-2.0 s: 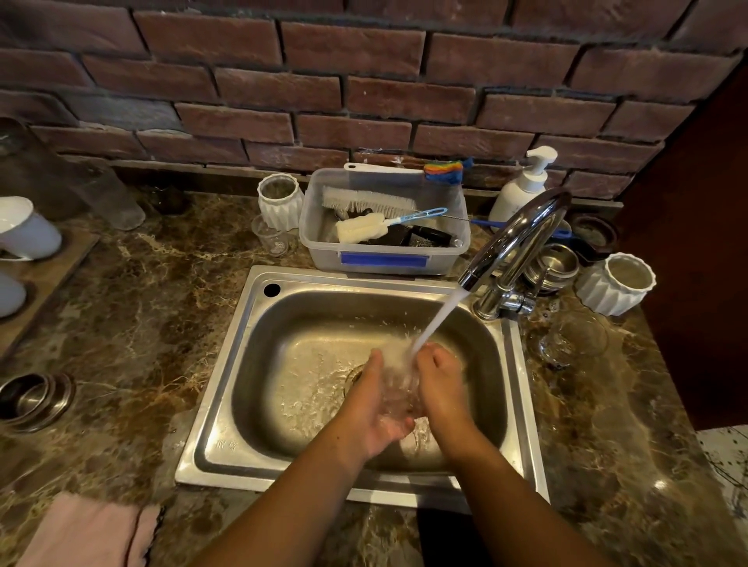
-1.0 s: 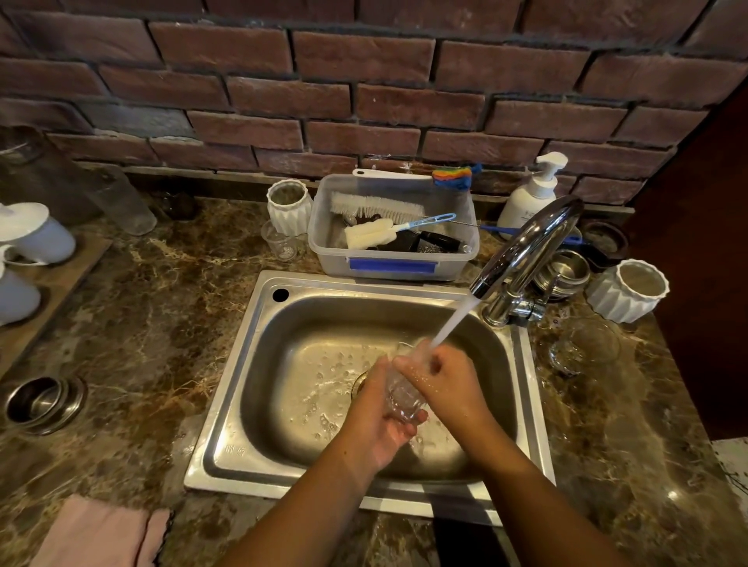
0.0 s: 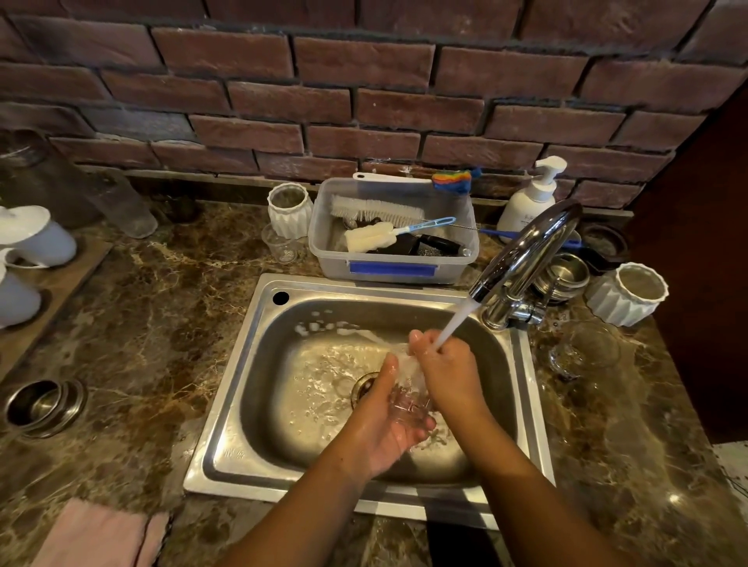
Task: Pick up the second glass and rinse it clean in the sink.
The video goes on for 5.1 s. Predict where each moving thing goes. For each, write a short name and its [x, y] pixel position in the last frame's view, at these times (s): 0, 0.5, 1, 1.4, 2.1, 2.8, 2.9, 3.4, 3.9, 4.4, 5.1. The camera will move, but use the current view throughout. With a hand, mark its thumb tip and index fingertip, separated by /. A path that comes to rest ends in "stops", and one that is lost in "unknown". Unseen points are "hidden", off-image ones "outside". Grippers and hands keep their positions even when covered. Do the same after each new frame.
small clear drinking glass: [410, 392] [418, 386] [416, 390] [395, 394] [417, 378] [405, 370] [405, 371] [408, 375] [408, 373] [407, 366] [400, 392]
left hand: [399, 354]/[442, 379] [394, 356]/[437, 379] [406, 361]/[436, 379] [376, 368]/[407, 379] [401, 354]/[418, 366] [390, 347]/[412, 368] [394, 349]/[411, 367] [392, 363]/[412, 374] [394, 365]/[411, 372] [389, 365]/[405, 371] [402, 376]/[416, 391]
right hand: [411, 333]/[406, 355] [437, 342]/[413, 350] [438, 348]/[415, 358] [394, 386]/[391, 394] [411, 395]/[425, 354] [398, 386]/[386, 382] [402, 385]/[387, 384] [391, 395]/[382, 401] [391, 392]/[389, 406] [384, 387]/[383, 403] [380, 416]/[384, 424]

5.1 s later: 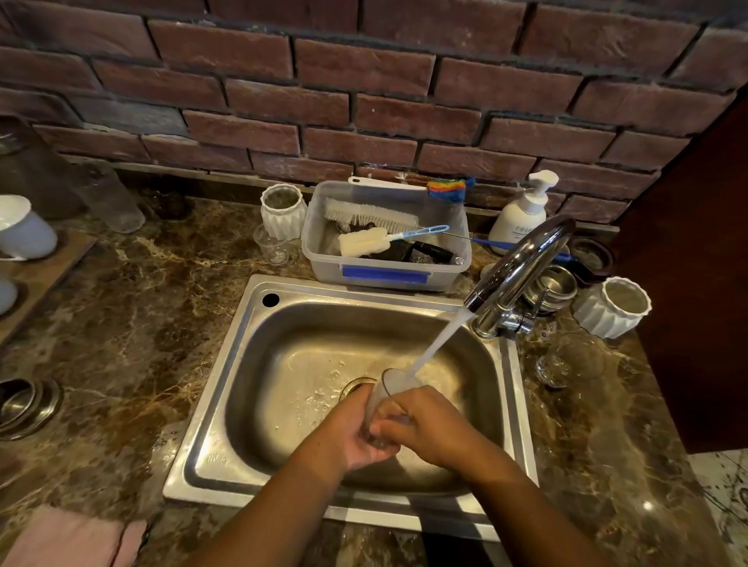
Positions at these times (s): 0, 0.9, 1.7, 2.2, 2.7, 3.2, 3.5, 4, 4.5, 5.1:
small clear drinking glass: [390, 400] [398, 391] [405, 386] [398, 389] [400, 389] [390, 444] [391, 457] [390, 459] [495, 475] [586, 485]
left hand: [393, 383]/[406, 399] [387, 380]/[404, 389] [382, 379]/[400, 382] [380, 374]/[403, 385] [372, 375]/[399, 379] [369, 414]/[399, 425] [378, 421]/[399, 438] [376, 417]/[398, 434] [487, 484]/[484, 446] [510, 537]/[491, 488]
right hand: [370, 424]/[373, 432] [370, 397]/[379, 412] [382, 386]/[390, 415] [379, 385]/[387, 408] [379, 392]/[418, 356] [378, 407]/[391, 409] [383, 411]/[378, 426] [385, 410]/[379, 421] [503, 457]/[496, 445] [561, 485]/[577, 445]

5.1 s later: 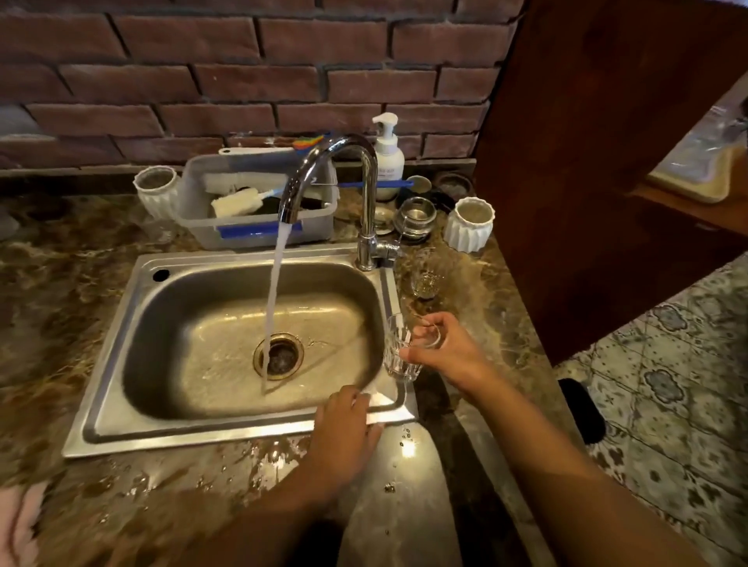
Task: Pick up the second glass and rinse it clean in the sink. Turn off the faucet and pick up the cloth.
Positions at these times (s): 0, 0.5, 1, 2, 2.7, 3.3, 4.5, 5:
small clear drinking glass: [410, 347] [431, 324] [438, 320] [430, 314] stops
left hand: [383, 416]/[370, 386] [392, 443]/[367, 403] [390, 445]/[368, 401] [368, 423]/[345, 385] [366, 420]/[342, 403] [367, 428]/[342, 406] [367, 420]/[344, 401] [251, 449]/[248, 437]
right hand: [400, 356]/[419, 327] [417, 334]/[441, 297] [425, 333]/[448, 293] [403, 279]/[431, 244] [384, 240]/[399, 230] [386, 246]/[406, 227] [358, 275]/[393, 256] [268, 393]/[278, 379]

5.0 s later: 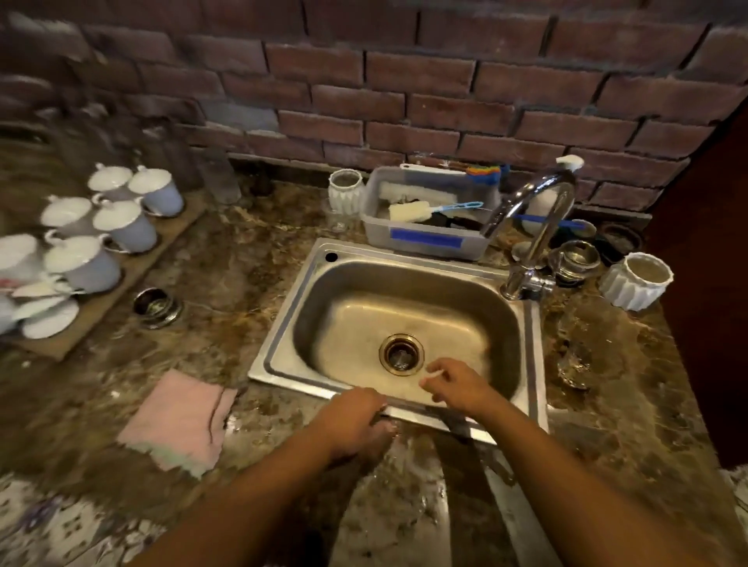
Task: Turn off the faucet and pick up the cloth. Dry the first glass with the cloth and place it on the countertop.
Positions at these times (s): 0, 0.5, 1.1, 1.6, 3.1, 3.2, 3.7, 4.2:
small clear drinking glass: [581, 364] [581, 364] [581, 364] [581, 364] [581, 364] [581, 364] [581, 364] [598, 366]
pink cloth with green edge: [179, 421] [217, 416] [234, 430] [247, 405] [553, 420] [563, 425] [638, 472] [628, 473]
left hand: [392, 423]/[386, 413] [189, 431]/[193, 408] [197, 430]/[202, 393] [196, 394]/[191, 380] [611, 400]/[599, 376] [618, 399]/[618, 375] [626, 374]/[631, 354] [597, 381]/[632, 349]
right hand: [418, 380]/[423, 371] [234, 409]/[241, 398] [204, 399]/[228, 383] [205, 388]/[200, 378] outside/[694, 376] outside/[645, 441] outside/[668, 449] outside/[654, 438]

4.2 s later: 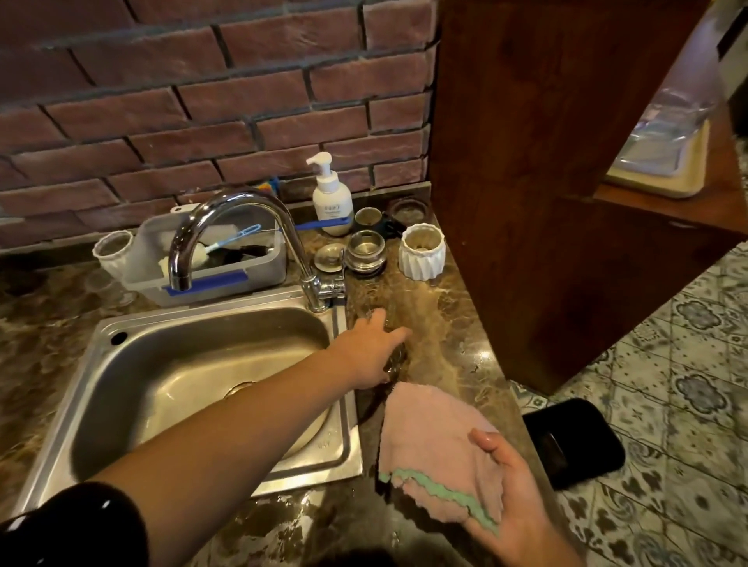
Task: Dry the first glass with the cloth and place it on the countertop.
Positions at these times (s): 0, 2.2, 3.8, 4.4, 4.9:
small clear drinking glass: [390, 357] outside outside outside outside
pink cloth with green edge: [439, 451] [124, 464] outside [92, 469] [72, 545]
left hand: [384, 375]/[408, 329] outside outside outside outside
right hand: [459, 451]/[425, 420] [106, 386]/[67, 414] outside [104, 377]/[4, 409] [22, 428]/[11, 455]

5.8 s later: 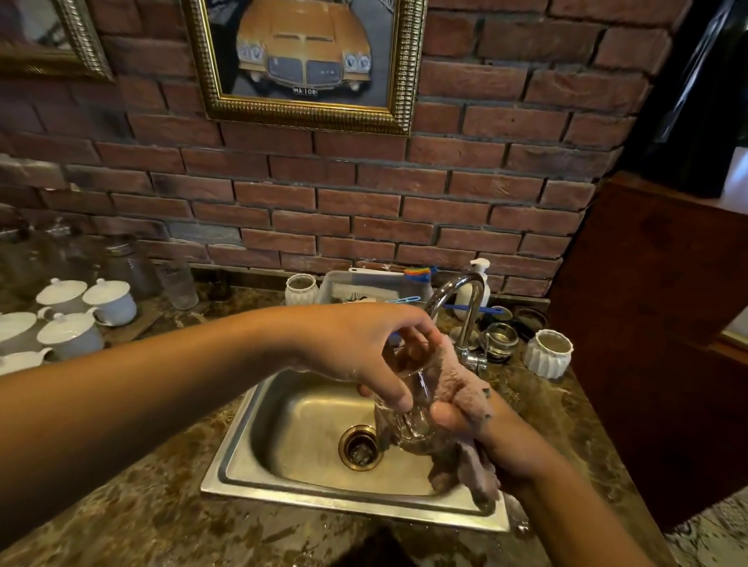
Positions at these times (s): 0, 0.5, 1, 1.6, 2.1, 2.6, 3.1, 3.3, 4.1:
small clear drinking glass: [415, 397] [425, 335] [367, 378] [375, 402] [382, 388] [388, 401] [375, 389] [383, 385] [385, 394]
pink cloth with green edge: [459, 409] [457, 390] [455, 374] [405, 393] [407, 398] [410, 408] [399, 412] [407, 388] [411, 401]
left hand: [409, 404]/[442, 344] [428, 339]/[418, 321] [362, 389]/[367, 351] [369, 365]/[379, 369] [355, 353]/[376, 360] [356, 357]/[375, 371] [365, 346]/[382, 364] [350, 339]/[376, 350] [349, 351]/[375, 360]

